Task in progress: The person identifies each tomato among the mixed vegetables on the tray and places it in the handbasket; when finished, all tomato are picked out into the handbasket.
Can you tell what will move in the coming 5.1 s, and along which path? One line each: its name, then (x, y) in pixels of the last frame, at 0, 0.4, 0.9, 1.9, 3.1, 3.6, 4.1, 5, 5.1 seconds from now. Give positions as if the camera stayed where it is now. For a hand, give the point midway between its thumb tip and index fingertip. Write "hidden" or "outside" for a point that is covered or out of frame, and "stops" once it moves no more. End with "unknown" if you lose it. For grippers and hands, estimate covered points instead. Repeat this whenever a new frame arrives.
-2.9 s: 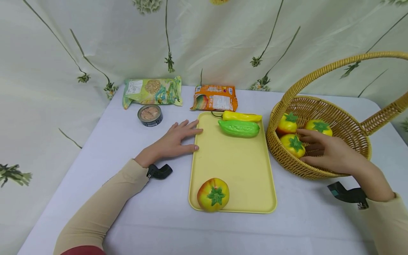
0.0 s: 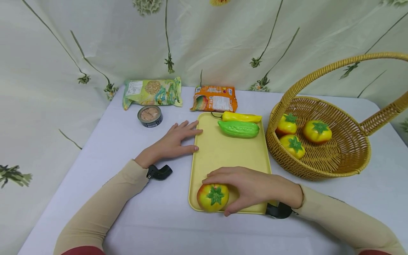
yellow tomato with green leaves: (213, 196) (213, 195) (212, 195) (218, 190) (298, 147) (314, 140) (317, 136) stops
right hand: (204, 199) (203, 197) (202, 197) (206, 190) (288, 151) (302, 142) (305, 137) stops

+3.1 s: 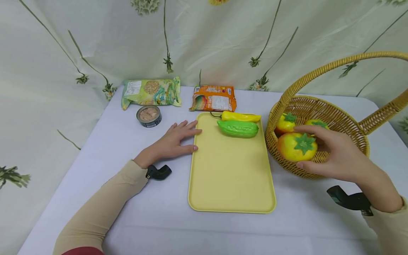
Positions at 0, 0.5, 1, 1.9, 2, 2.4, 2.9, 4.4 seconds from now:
yellow tomato with green leaves: (297, 147) (313, 140) (316, 136) (315, 135) (314, 135) (314, 136) (313, 139) (311, 140)
right hand: (287, 150) (301, 142) (305, 136) (303, 136) (303, 136) (303, 136) (302, 139) (298, 140)

